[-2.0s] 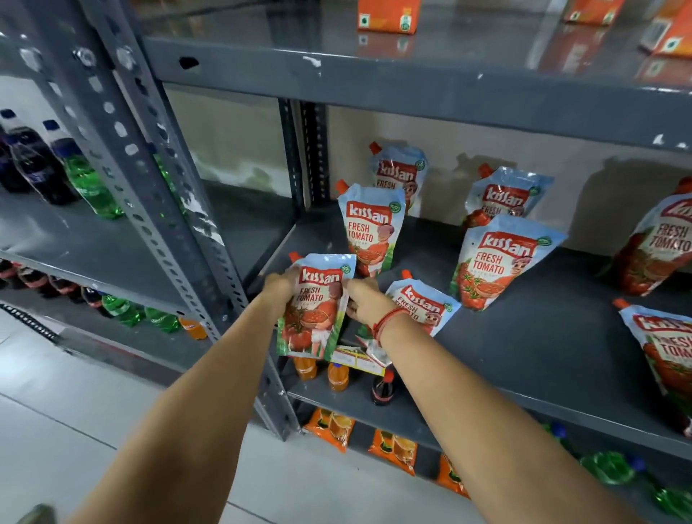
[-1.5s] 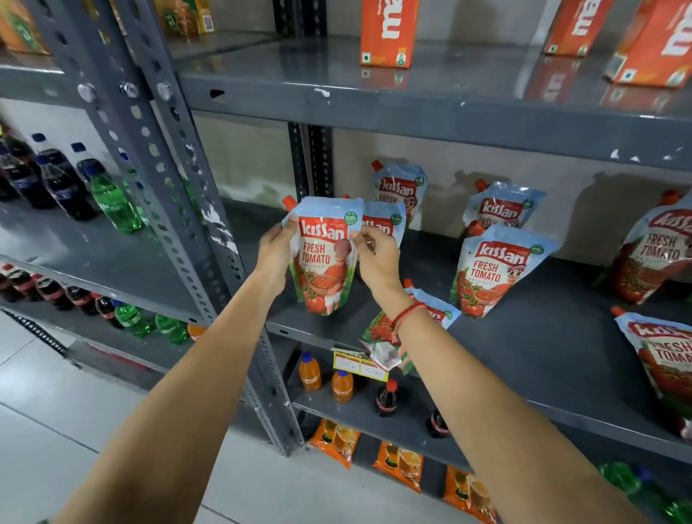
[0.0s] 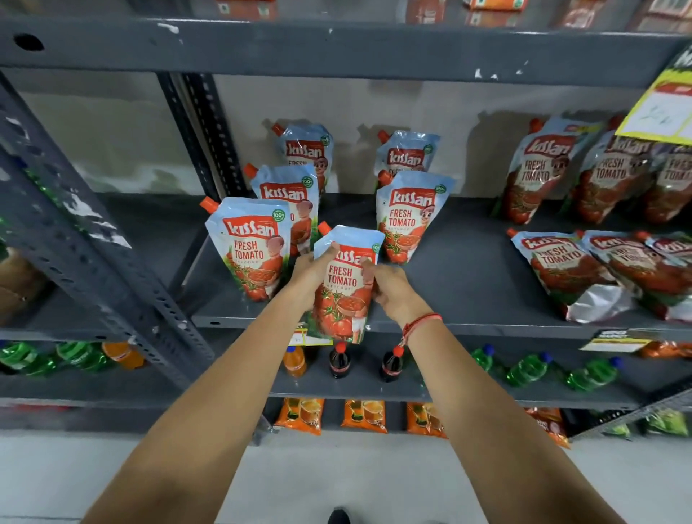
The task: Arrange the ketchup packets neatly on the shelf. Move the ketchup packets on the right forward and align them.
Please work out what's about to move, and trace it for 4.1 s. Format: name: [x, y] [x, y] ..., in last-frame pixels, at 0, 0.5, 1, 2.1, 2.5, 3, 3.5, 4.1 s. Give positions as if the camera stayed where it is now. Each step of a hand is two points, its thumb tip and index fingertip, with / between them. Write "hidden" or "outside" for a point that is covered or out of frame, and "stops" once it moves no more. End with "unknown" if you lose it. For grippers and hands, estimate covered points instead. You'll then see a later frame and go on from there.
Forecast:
small Kissan ketchup pouch: [345, 283] [359, 250] [362, 251] [399, 251] stops
large Kissan ketchup pouch with yellow strip: [567, 273] [567, 273] [567, 273] [540, 273] [556, 258] [566, 236] [592, 233] [580, 229]
left hand: [338, 244]/[338, 255] [341, 225]/[346, 224] [336, 267]/[335, 266] [541, 244]/[526, 259] [575, 239]/[557, 243] [576, 216]/[576, 213] [623, 184]/[585, 169] [617, 261]/[590, 260]
right hand: [360, 261]/[360, 268] [374, 226]/[379, 221] [392, 249]/[403, 241] [568, 252]/[557, 263] [590, 238]/[576, 241] [607, 215]/[607, 204] [686, 188]/[687, 190] [653, 271]/[659, 264]

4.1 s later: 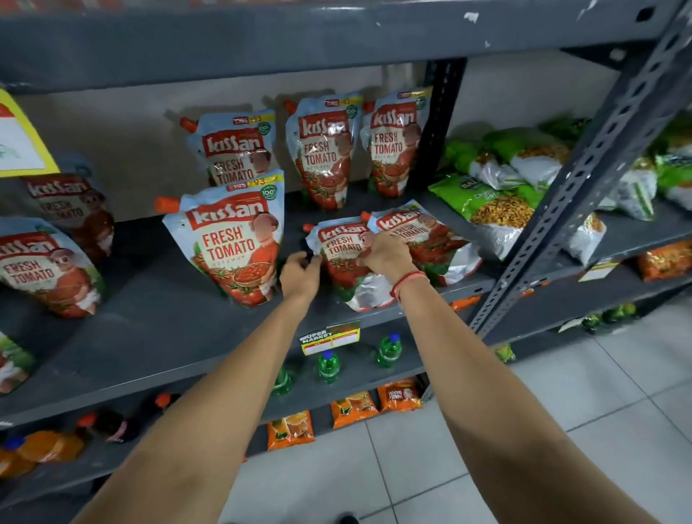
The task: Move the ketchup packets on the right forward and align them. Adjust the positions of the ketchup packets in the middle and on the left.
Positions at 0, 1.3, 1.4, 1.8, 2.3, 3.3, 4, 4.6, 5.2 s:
large Kissan ketchup pouch with yellow strip: [349, 259] [351, 223] [352, 224] [349, 217] [349, 217] [349, 217] [349, 217] [349, 217] [354, 224]
large Kissan ketchup pouch with yellow strip: [428, 240] [428, 240] [428, 240] [428, 240] [425, 242] [458, 215] [462, 213] [469, 216] [469, 216]
left hand: [320, 256]/[309, 258] [308, 198]/[310, 200] [309, 201]/[313, 202] [345, 280]/[350, 276] [406, 233]/[402, 242] [453, 191]/[450, 190] [453, 265]/[431, 244] [405, 278]/[404, 269] [363, 279]/[339, 256]
right hand: [356, 258]/[370, 247] [377, 184]/[373, 186] [378, 186]/[375, 189] [412, 184]/[419, 185] [435, 213]/[439, 228] [490, 150]/[481, 158] [462, 236]/[464, 229] [452, 255]/[463, 260] [353, 261]/[367, 244]

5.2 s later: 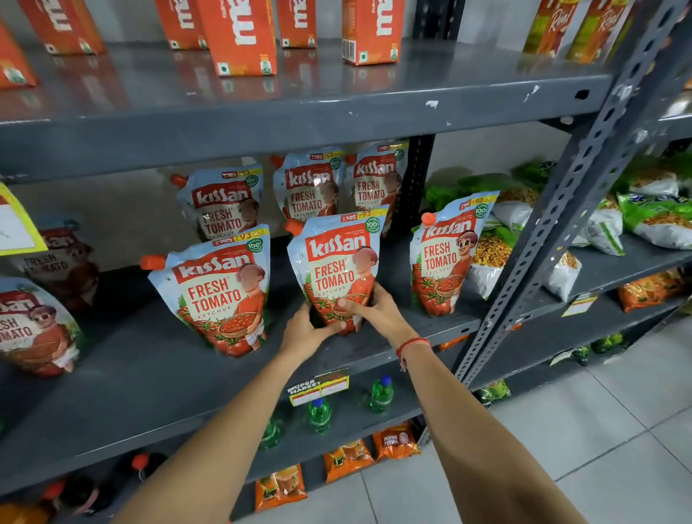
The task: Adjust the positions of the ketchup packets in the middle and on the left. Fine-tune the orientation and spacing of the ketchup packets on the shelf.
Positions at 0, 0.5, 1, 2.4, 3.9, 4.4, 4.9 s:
large Kissan ketchup pouch with yellow strip: [217, 293] [217, 293] [217, 293] [259, 303] [301, 306] stops
large Kissan ketchup pouch with yellow strip: [337, 269] [367, 276] [368, 275] [376, 279] stops
left hand: [348, 323]/[324, 300] [372, 335]/[347, 306] [369, 334]/[345, 302] [266, 362]/[238, 333] outside outside outside
right hand: [338, 305]/[351, 286] [364, 312]/[375, 295] [367, 311]/[384, 294] [268, 353]/[278, 318] [129, 390]/[158, 365] outside outside/[31, 408]

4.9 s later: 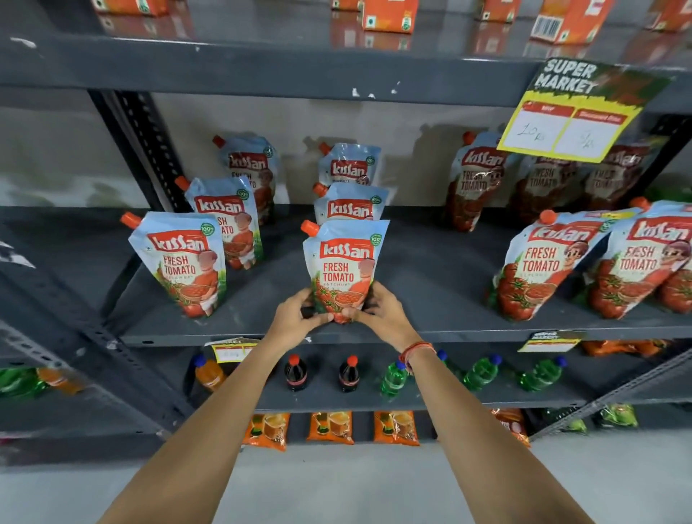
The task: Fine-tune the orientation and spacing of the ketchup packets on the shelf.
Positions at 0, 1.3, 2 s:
small Kissan ketchup pouch: [183, 264] [211, 263] [223, 267]
left hand: [334, 316]/[321, 291] [212, 309]/[191, 283] [222, 312]/[200, 288]
right hand: [339, 312]/[351, 289] [213, 303]/[229, 278] [230, 303]/[244, 289]

